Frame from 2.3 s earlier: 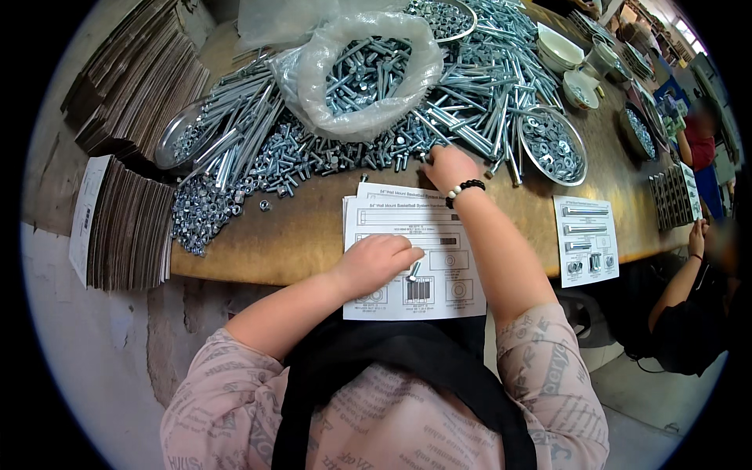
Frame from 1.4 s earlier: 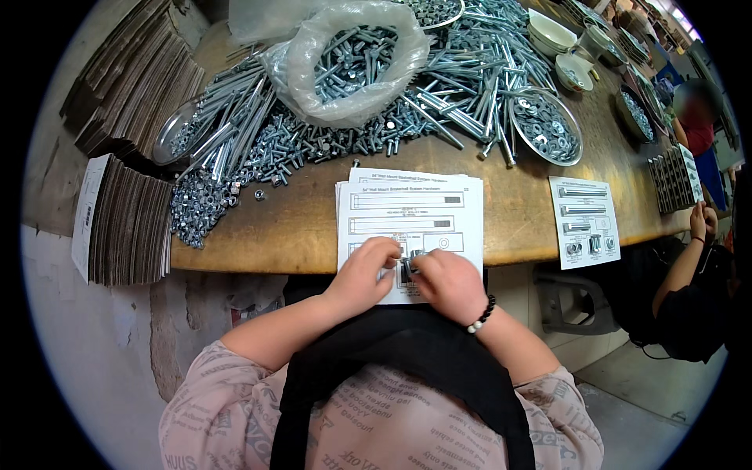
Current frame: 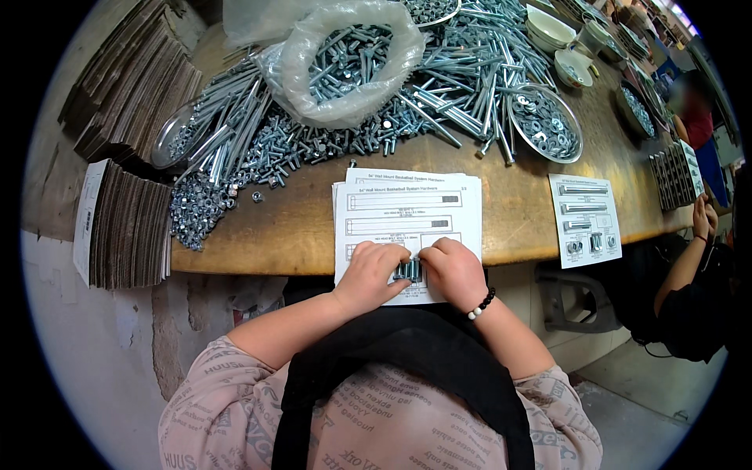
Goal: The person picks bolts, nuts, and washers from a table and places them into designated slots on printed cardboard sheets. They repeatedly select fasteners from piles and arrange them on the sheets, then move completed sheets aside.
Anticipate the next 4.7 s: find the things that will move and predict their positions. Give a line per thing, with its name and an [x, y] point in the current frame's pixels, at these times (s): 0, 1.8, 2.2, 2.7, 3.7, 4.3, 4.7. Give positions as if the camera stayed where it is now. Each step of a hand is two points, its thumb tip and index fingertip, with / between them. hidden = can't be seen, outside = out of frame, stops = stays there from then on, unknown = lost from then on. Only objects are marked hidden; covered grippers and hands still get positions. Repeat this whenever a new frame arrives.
pair of hex nuts: hidden [281, 191] [322, 211] [368, 282] [362, 281] stops
extra-long steel bolt: hidden hidden hidden hidden [247, 142] [408, 200] [409, 199]
long steel bolt: hidden hidden hidden hidden [431, 125] [435, 113] [472, 143]
left hand: [403, 283]/[406, 259] [287, 201]/[281, 185] [325, 221]/[323, 205] [369, 292]/[377, 276] [255, 163]/[248, 164] [394, 213]/[392, 203] [391, 207]/[392, 193]
right hand: [427, 263]/[426, 258] [453, 231]/[451, 224] [450, 231]/[449, 225] [449, 231]/[450, 225] [475, 163]/[477, 155] [458, 137]/[464, 138] [495, 175]/[496, 172]

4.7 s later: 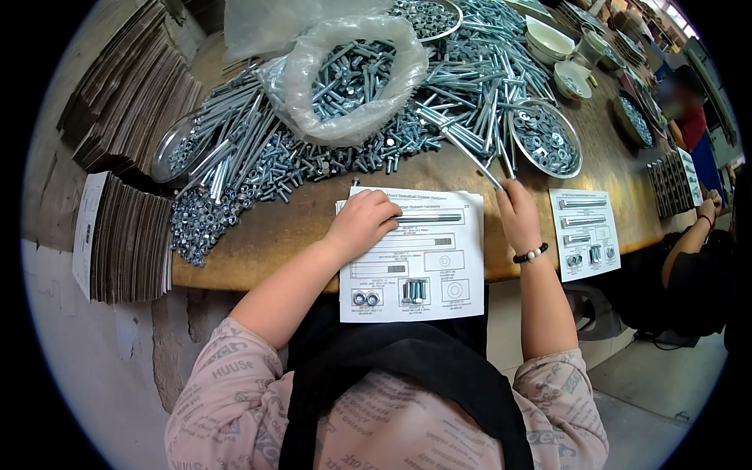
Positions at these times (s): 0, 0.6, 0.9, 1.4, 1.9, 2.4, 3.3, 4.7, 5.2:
long steel bolt: [474, 161] [399, 245] stops
medium steel bolt: hidden hidden hidden hidden [336, 90] [376, 269] stops
left hand: [393, 225]/[394, 211] [353, 256]/[355, 239] [352, 255]/[354, 239] [345, 106]/[343, 86] [341, 94]/[334, 88] [360, 274]/[361, 265] [354, 275]/[351, 255] [337, 259]/[340, 247] [345, 251]/[349, 240]
right hand: [496, 192]/[496, 189] [448, 240]/[446, 233] [456, 243]/[455, 238] [462, 234]/[462, 230] [462, 233]/[461, 229] [461, 233]/[460, 228] [498, 204]/[498, 201] [542, 163]/[538, 154] [546, 157]/[550, 153]

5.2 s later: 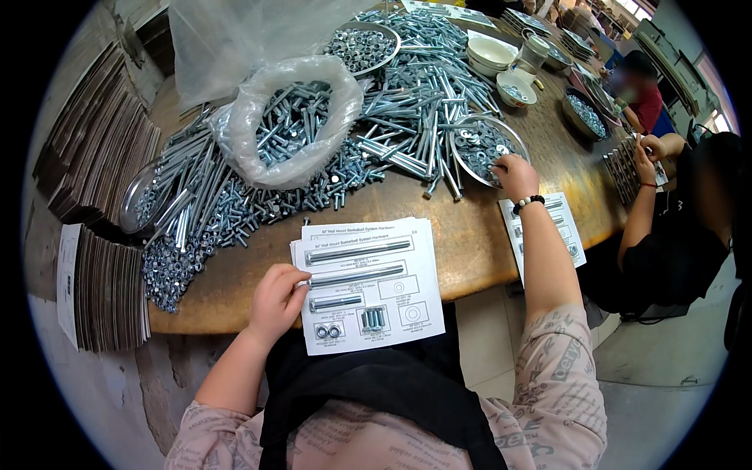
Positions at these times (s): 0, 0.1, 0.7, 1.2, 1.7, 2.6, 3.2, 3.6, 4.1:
printed cardboard sheet: [370, 291] [370, 291] [370, 291] [370, 291] [370, 291] [370, 291] [370, 291] [370, 290] [414, 276]
stack of flat washers: [497, 170] [499, 170] [402, 239] [387, 249] [404, 306] [414, 309] [556, 252] stops
left hand: [304, 288]/[306, 277] [308, 283]/[310, 271] [394, 260]/[404, 213] [381, 259]/[390, 231] [401, 313]/[412, 296] [359, 296]/[368, 283] [295, 264]/[296, 246] [299, 258]/[303, 236] [342, 246]/[348, 226]
right hand: [494, 170]/[497, 165] [495, 166]/[499, 162] [412, 231]/[403, 235] [397, 231]/[388, 229] [480, 169]/[479, 164] [417, 310]/[417, 302] [425, 316]/[432, 299] [434, 335]/[445, 303] [482, 303]/[489, 292]

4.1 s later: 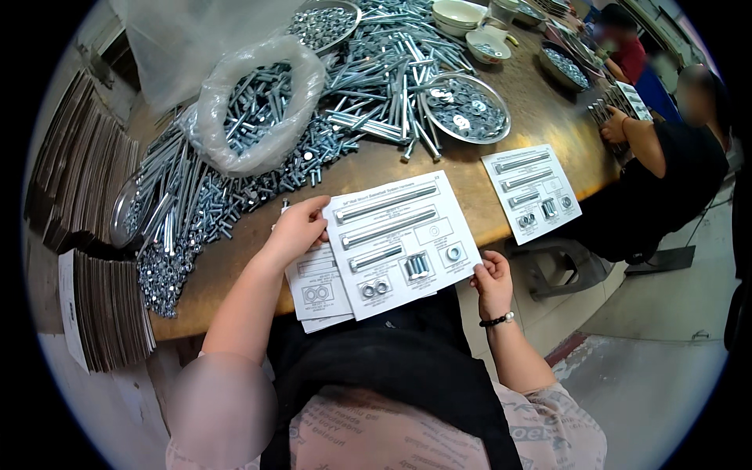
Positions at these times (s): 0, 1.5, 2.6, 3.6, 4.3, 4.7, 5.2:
printed cardboard sheet: [401, 244] [506, 200] [567, 152] stops
long steel bolt: hidden hidden [353, 119] [344, 236] stops
medium steel bolt: hidden hidden hidden hidden hidden [235, 112] [330, 262]
left hand: [324, 223]/[328, 202] [329, 274]/[329, 245] [362, 319]/[369, 280] [304, 257]/[301, 241] [249, 139]/[246, 131] [238, 125]/[235, 122] [319, 268]/[315, 262]
right hand: [476, 265]/[483, 253] [546, 224]/[539, 217] [372, 128]/[366, 125] [395, 217]/[391, 213] [426, 197]/[422, 195] stops

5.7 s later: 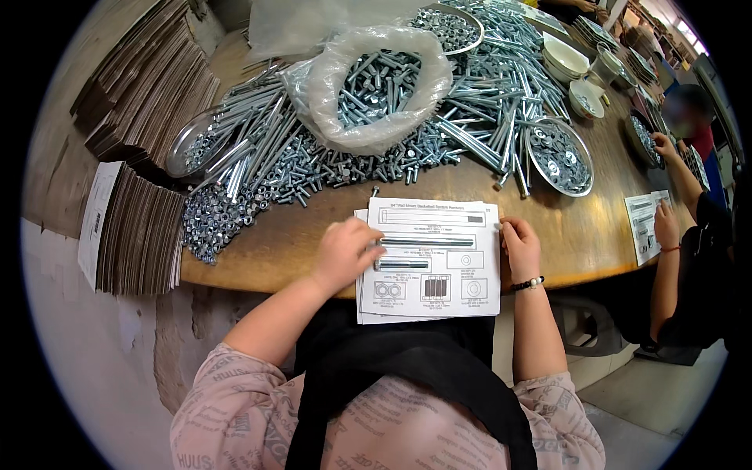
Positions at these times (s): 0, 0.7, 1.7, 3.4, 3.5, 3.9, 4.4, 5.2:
bunch of short bolts: hidden [382, 165] [428, 284] stops
bunch of short bolts: hidden [409, 168] [441, 284] stops
extra-long steel bolt: hidden hidden hidden [273, 143] [276, 147] [376, 224] [418, 215] [431, 218]
left hand: [378, 249]/[377, 237] [376, 184]/[384, 170] [413, 292]/[423, 277] [262, 177]/[260, 181] [263, 180]/[261, 185] [367, 246]/[363, 231] [382, 223]/[386, 204] [354, 218]/[351, 199]
right hand: [502, 223]/[498, 221] [421, 183]/[417, 180] [449, 292]/[448, 276] [469, 269]/[467, 260] [468, 269]/[466, 260] [404, 236]/[400, 207] [440, 218]/[432, 209] [496, 222]/[496, 214]

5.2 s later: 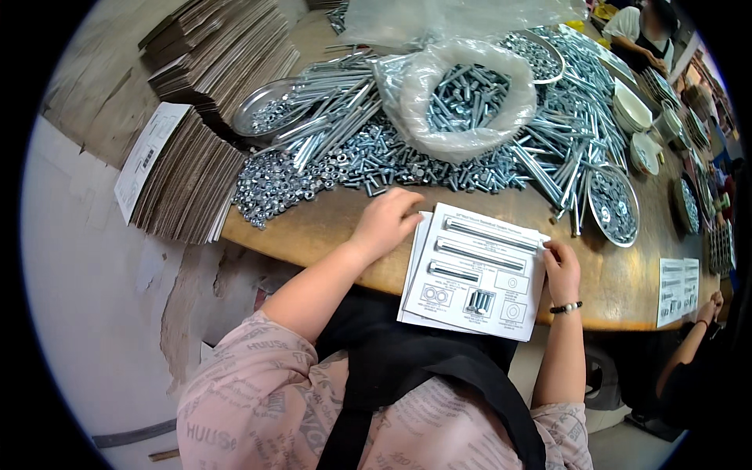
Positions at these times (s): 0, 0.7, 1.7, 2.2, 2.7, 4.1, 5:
pair of hex nuts: hidden [317, 175] [432, 294] [428, 294] [430, 295] [426, 295] hidden
stack of flat washers: hidden hidden hidden hidden hidden [609, 204] [498, 288]
left hand: [418, 218]/[420, 199] [337, 192]/[334, 178] [432, 300]/[442, 285] [426, 277]/[432, 259] [422, 304]/[434, 286] [406, 267]/[413, 263] [497, 297]/[515, 282]
right hand: [545, 253]/[546, 246] [546, 255]/[547, 249] [549, 265]/[547, 262] [548, 265]/[548, 263] [567, 258]/[567, 255] [612, 209]/[614, 193] [503, 285]/[495, 266]

